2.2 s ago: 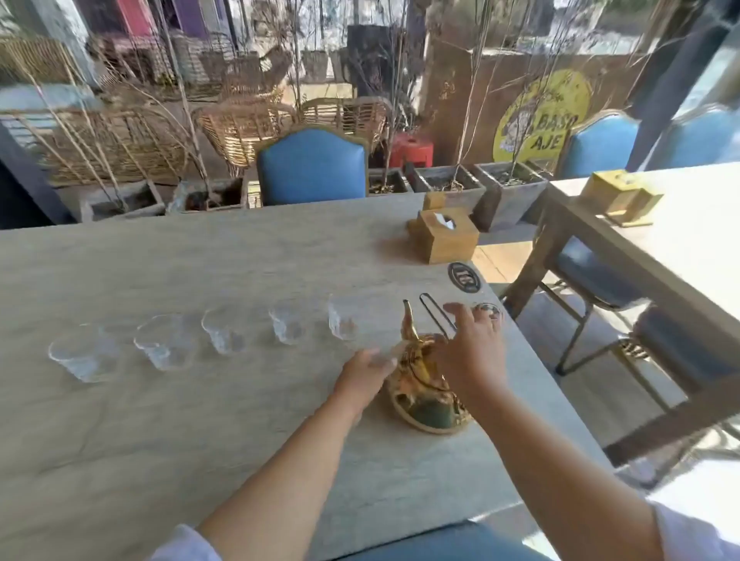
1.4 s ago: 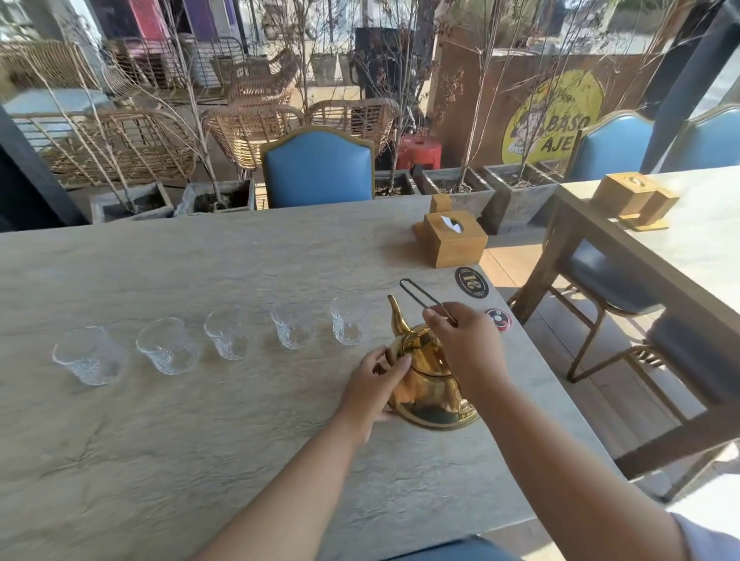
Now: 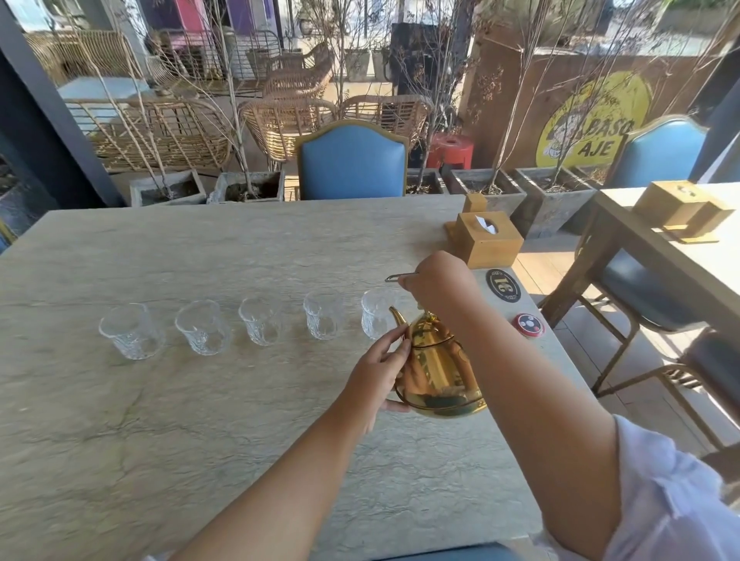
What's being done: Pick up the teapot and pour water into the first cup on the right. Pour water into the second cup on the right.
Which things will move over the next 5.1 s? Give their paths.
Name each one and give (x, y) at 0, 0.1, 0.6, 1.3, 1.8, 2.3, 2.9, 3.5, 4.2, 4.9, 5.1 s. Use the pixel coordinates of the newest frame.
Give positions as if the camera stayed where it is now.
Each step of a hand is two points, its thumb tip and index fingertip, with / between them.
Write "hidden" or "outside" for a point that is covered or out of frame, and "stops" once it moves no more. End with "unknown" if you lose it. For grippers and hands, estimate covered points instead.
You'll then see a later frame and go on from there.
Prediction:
gold metal teapot: (439, 365) (439, 366) (441, 366) (442, 364) (442, 365) (433, 367) (386, 378) (329, 380) (323, 372) stops
left hand: (409, 338)/(411, 324) (409, 339)/(411, 325) (413, 338)/(416, 325) (412, 336)/(414, 322) (411, 337)/(414, 323) (404, 338)/(409, 324) (360, 342)/(371, 324) (300, 342)/(315, 328) (290, 335)/(304, 323) (289, 341)/(300, 335) (288, 341)/(300, 335)
right hand: (400, 275)/(421, 295) (400, 275)/(421, 295) (402, 273)/(423, 295) (403, 271)/(425, 292) (402, 272)/(423, 292) (396, 274)/(418, 298) (373, 281)/(380, 306) (312, 278)/(316, 303) (301, 270)/(315, 291) (309, 275)/(315, 298) (309, 274)/(317, 296)

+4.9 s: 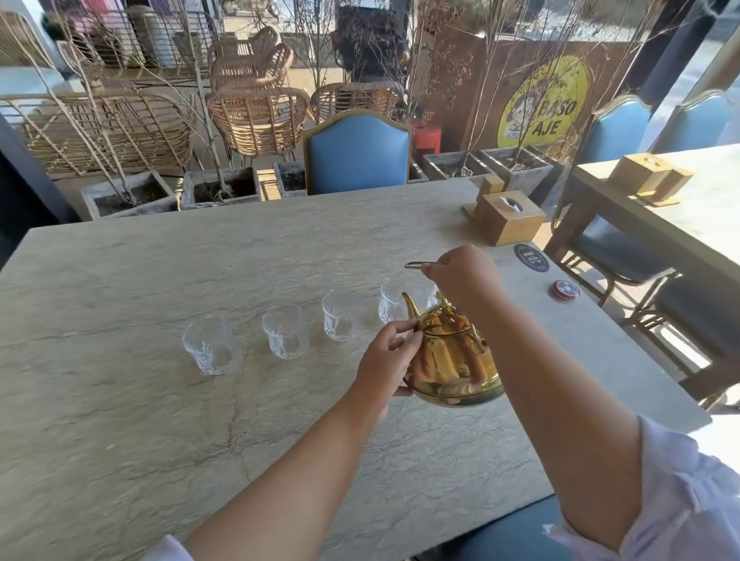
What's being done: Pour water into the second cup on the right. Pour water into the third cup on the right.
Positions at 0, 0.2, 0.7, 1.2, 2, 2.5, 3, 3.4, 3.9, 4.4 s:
gold metal teapot: (452, 355) (452, 354) (454, 355) (455, 352) (456, 354) (430, 364) (408, 357) (410, 353) stops
left hand: (420, 328)/(421, 321) (420, 328)/(422, 321) (421, 328)/(423, 322) (423, 325)/(425, 318) (426, 327)/(428, 322) (399, 339)/(401, 326) (374, 340)/(373, 325) stops
right hand: (425, 264)/(447, 283) (425, 263)/(444, 282) (426, 266)/(445, 283) (425, 261)/(446, 278) (427, 264)/(448, 282) (412, 274)/(427, 299) (370, 262)/(391, 283) (362, 263)/(387, 281) stops

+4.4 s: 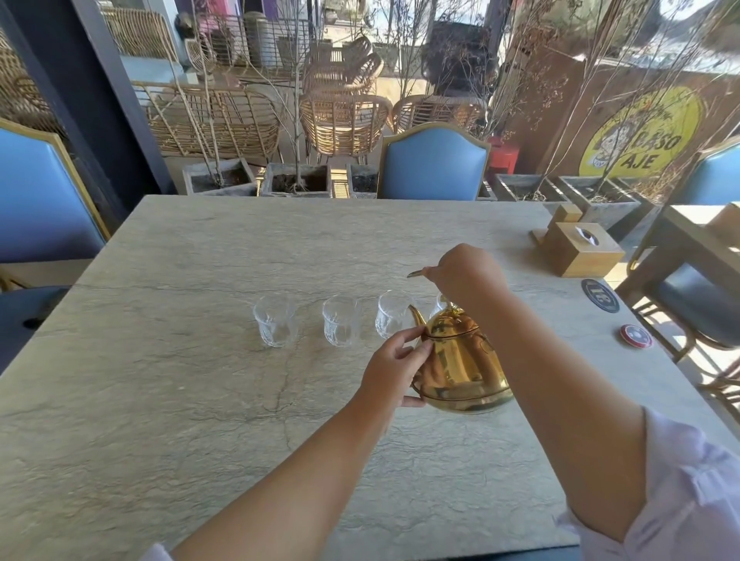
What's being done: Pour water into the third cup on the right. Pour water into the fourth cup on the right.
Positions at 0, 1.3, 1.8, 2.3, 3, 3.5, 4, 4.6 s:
gold metal teapot: (460, 360) (461, 359) (448, 372) (416, 364) (409, 358) stops
left hand: (431, 340)/(429, 328) (431, 337)/(429, 325) (422, 350)/(422, 330) (386, 346)/(381, 328) (378, 344)/(375, 331) stops
right hand: (426, 266)/(450, 285) (426, 262)/(449, 282) (432, 279)/(443, 303) (384, 268)/(401, 293) (363, 267)/(390, 280) stops

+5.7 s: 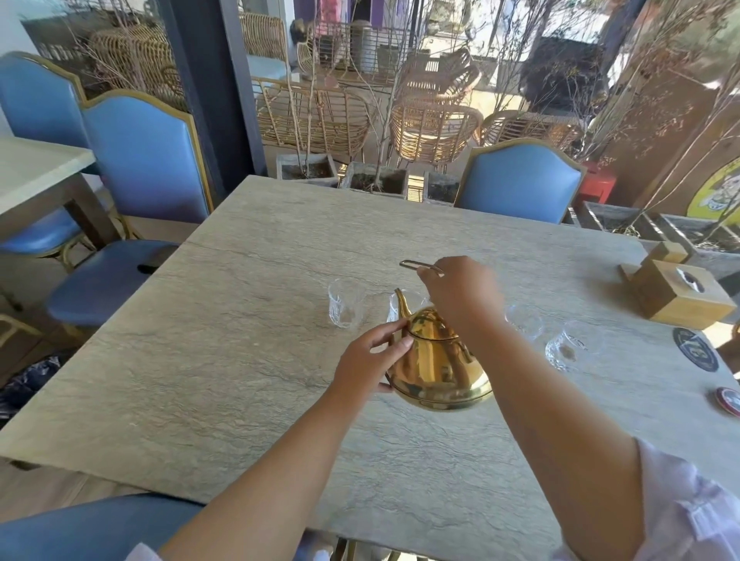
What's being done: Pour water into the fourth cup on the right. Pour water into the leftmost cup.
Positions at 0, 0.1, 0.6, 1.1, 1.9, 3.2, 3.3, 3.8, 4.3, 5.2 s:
gold metal teapot: (437, 359) (428, 353) (397, 337) (396, 333) (397, 334) (397, 333) (396, 333) (395, 336) (389, 364) (623, 437)
left hand: (411, 335)/(407, 315) (401, 330)/(397, 312) (367, 319)/(366, 307) (366, 315)/(366, 305) (366, 312)/(368, 302) (365, 312)/(369, 301) (366, 312)/(369, 300) (366, 314)/(367, 302) (357, 334)/(365, 321) (571, 385)/(576, 376)
right hand: (424, 265)/(433, 287) (413, 259)/(423, 283) (365, 247)/(386, 261) (370, 249)/(383, 256) (370, 250)/(382, 255) (373, 249)/(383, 255) (373, 249)/(382, 255) (365, 247)/(383, 260) (386, 279)/(396, 306) (666, 351)/(667, 386)

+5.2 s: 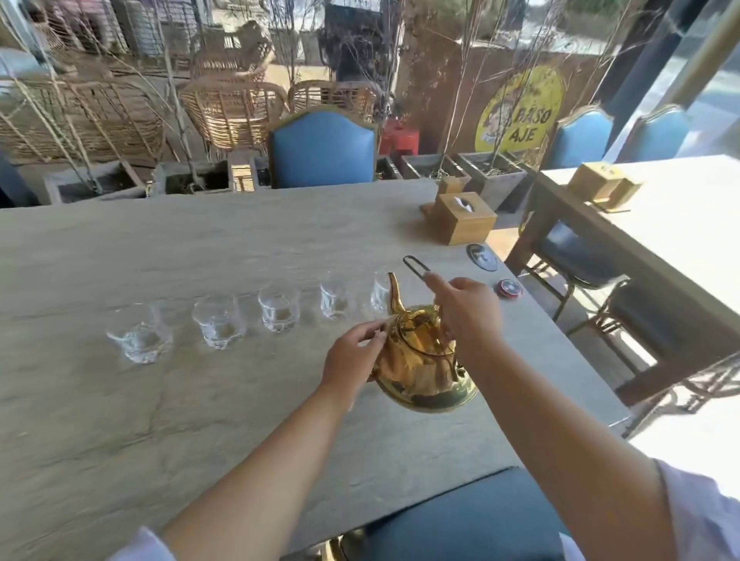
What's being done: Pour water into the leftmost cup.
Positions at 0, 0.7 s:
gold metal teapot: (422, 357) (493, 346)
left hand: (380, 329)/(386, 319) (461, 331)/(452, 316)
right hand: (427, 274)/(434, 303) (521, 287)/(523, 308)

